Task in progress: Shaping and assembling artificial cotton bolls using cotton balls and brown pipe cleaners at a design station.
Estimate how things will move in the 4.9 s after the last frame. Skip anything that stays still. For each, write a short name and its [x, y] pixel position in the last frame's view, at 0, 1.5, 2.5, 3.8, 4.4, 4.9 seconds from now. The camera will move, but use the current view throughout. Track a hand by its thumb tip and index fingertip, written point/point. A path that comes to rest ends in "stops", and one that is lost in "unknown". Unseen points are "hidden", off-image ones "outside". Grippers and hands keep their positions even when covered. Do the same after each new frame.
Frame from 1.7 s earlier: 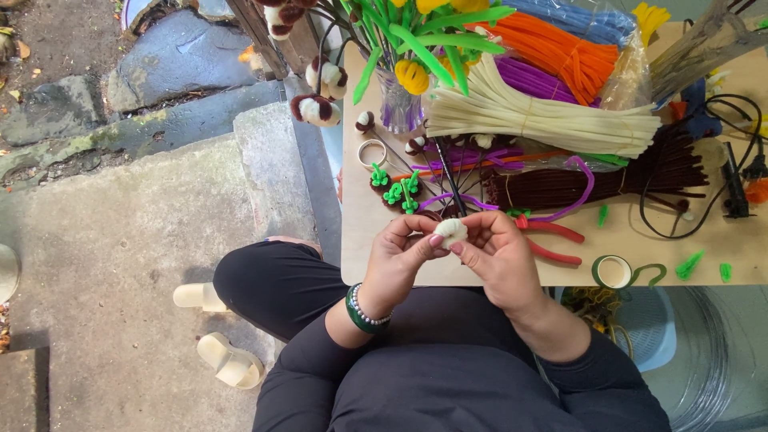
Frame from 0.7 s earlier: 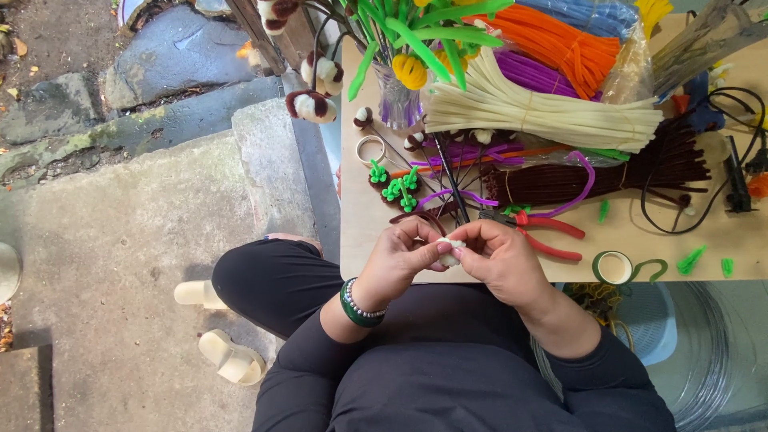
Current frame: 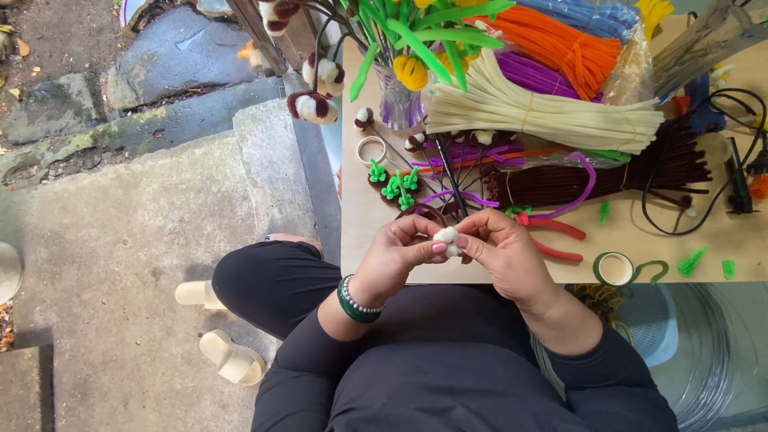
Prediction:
white cotton boll with brown pipe cleaner stem: [448, 242] [447, 247] [446, 247] [458, 240] [462, 244] [457, 226]
left hand: [446, 244]/[443, 233] [447, 257]/[451, 226] [460, 262]/[460, 223] [450, 246]/[448, 232] [452, 244]/[459, 230] [442, 230]/[447, 214]
right hand: [454, 237]/[456, 228] [455, 240]/[453, 239] [453, 247]/[452, 251] [466, 245]/[468, 224] [465, 244]/[476, 218] [454, 240]/[468, 217]

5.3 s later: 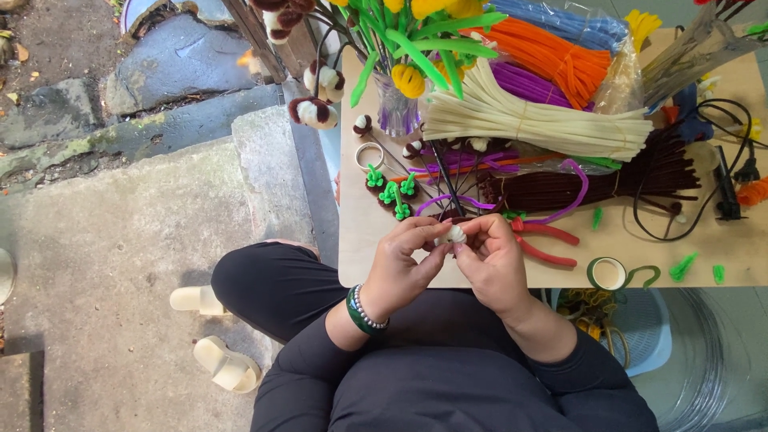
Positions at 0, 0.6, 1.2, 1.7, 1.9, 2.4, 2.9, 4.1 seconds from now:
white cotton boll with brown pipe cleaner stem: [452, 236] [448, 243] [442, 235] [431, 239] [431, 233] [439, 228] [438, 224] [446, 229]
left hand: [449, 244]/[451, 221] [441, 243]/[445, 225] [430, 227]/[438, 210] [438, 253]/[444, 221] [438, 245]/[444, 214] [437, 237]/[443, 211] [442, 259]/[447, 192] [446, 243]/[448, 235]
right hand: [458, 245]/[466, 229] [457, 242]/[461, 228] [451, 239]/[446, 245] [455, 240]/[453, 240] [455, 238]/[449, 239] [456, 236]/[450, 240] [450, 241]/[444, 247] [442, 239]/[449, 267]

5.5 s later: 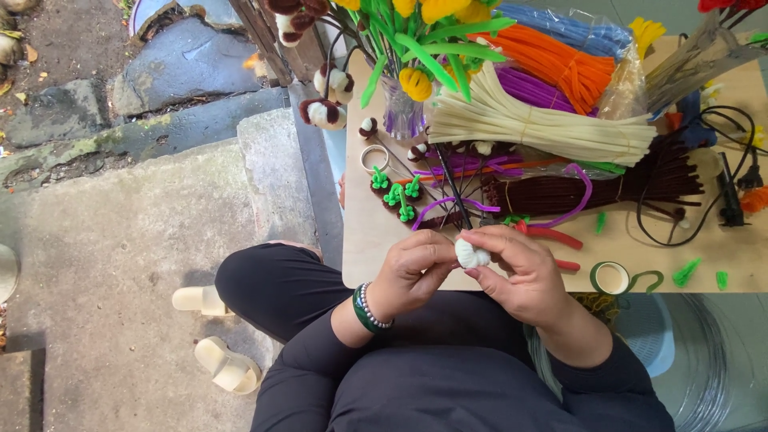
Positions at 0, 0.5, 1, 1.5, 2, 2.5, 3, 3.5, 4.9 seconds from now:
white cotton boll with brown pipe cleaner stem: [470, 253] [466, 249] [452, 268] [464, 270] [454, 280] [459, 277] [459, 278] [457, 266] [452, 251]
left hand: [459, 258]/[467, 255] [451, 258]/[452, 233] [450, 273]/[450, 262] [456, 272]/[462, 263] [448, 285]/[453, 282] [452, 283]/[458, 280] [453, 283]/[451, 279] [455, 279]/[469, 257] [449, 257]/[450, 238]
right hand: [465, 266]/[465, 233] [462, 262]/[463, 239] [456, 279]/[455, 272] [461, 282]/[465, 275] [460, 290]/[461, 287] [463, 287]/[469, 279] [462, 292]/[464, 285] [463, 276]/[464, 265] [459, 258]/[468, 243]

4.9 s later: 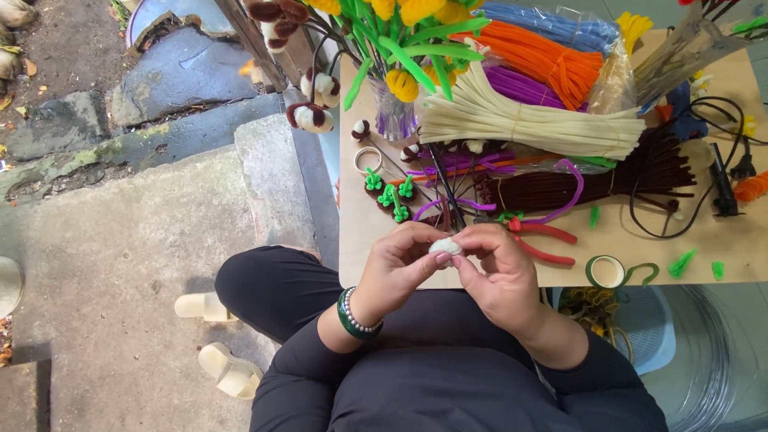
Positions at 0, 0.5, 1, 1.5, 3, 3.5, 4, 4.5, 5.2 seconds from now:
white cotton boll with brown pipe cleaner stem: [445, 250] [449, 257] [439, 235] [438, 231] [428, 220] [441, 236] [409, 220] [384, 207] [435, 251]
left hand: [443, 255]/[444, 237] [443, 249]/[450, 238] [428, 222]/[440, 217] [426, 224]/[442, 206] [430, 220]/[429, 213] [448, 239]/[451, 235] [414, 224]/[417, 211] [392, 213]/[394, 206] [412, 253]/[442, 236]
right hand: [453, 256]/[461, 241] [460, 254]/[462, 245] [452, 248]/[448, 250] [455, 245]/[450, 258] [438, 261]/[428, 268] [447, 241]/[441, 255] [446, 257]/[440, 270] [490, 311]/[484, 319] [452, 250]/[448, 256]

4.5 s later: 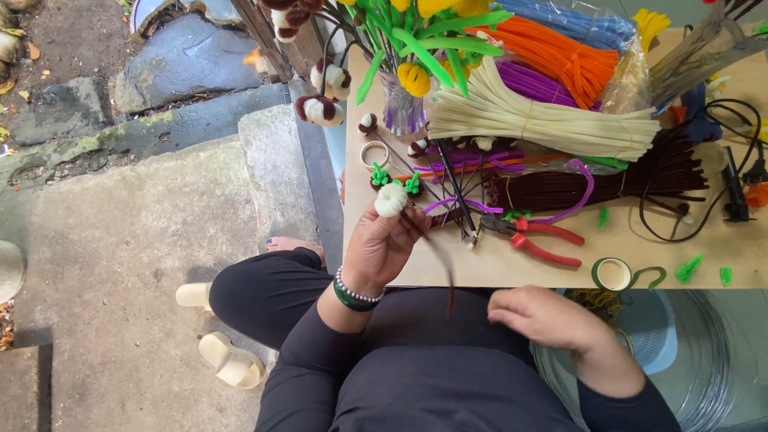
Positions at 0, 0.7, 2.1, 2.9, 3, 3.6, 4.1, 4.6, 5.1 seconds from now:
white cotton boll with brown pipe cleaner stem: [391, 202] [443, 248] [438, 251] [436, 243] [436, 242] [433, 242] [433, 250] [437, 254] [440, 254]
left hand: [400, 208]/[402, 201] [419, 249]/[450, 233] [445, 259]/[445, 236] [442, 248]/[444, 234] [441, 247]/[441, 233] [440, 247]/[439, 234] [439, 249]/[437, 233] [438, 247]/[440, 234] [444, 257]/[442, 240]
right hand: [495, 310]/[488, 317] [460, 248]/[456, 254] [460, 254]/[455, 257] [466, 238]/[464, 254] [464, 240]/[461, 249] [463, 238]/[456, 240] [452, 250]/[444, 246] [453, 247]/[447, 243] [461, 244]/[456, 243]

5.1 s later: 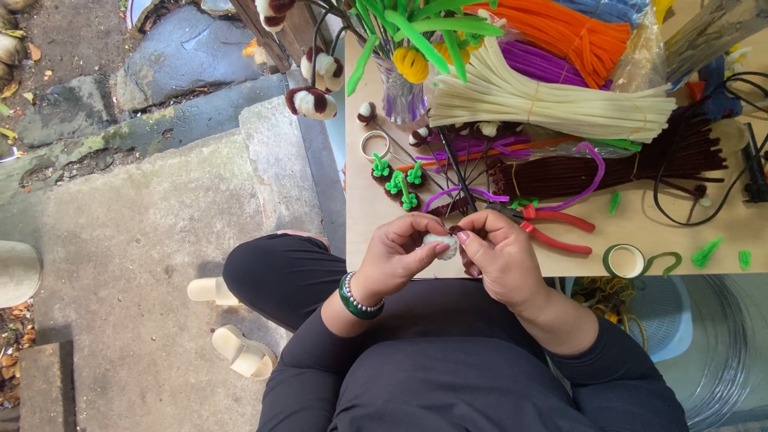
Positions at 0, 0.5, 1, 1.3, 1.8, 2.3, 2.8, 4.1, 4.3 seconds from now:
white cotton boll with brown pipe cleaner stem: [442, 245] [435, 248] [440, 247] [443, 247] [441, 262] [445, 281] [445, 295] [440, 236] [439, 234]
left hand: [445, 248]/[443, 232] [442, 251]/[436, 236] [442, 243]/[434, 231] [441, 244]/[438, 221] [441, 264]/[447, 238] [445, 277]/[442, 274] [432, 294]/[435, 298] [440, 245]/[426, 229] [436, 242]/[433, 224]
right hand: [463, 235]/[458, 233] [455, 242]/[444, 237] [453, 241]/[444, 232] [454, 242]/[446, 230] [451, 256]/[456, 251] [456, 270]/[456, 261] [449, 303]/[446, 280] [450, 248]/[444, 240] [448, 241]/[444, 236]

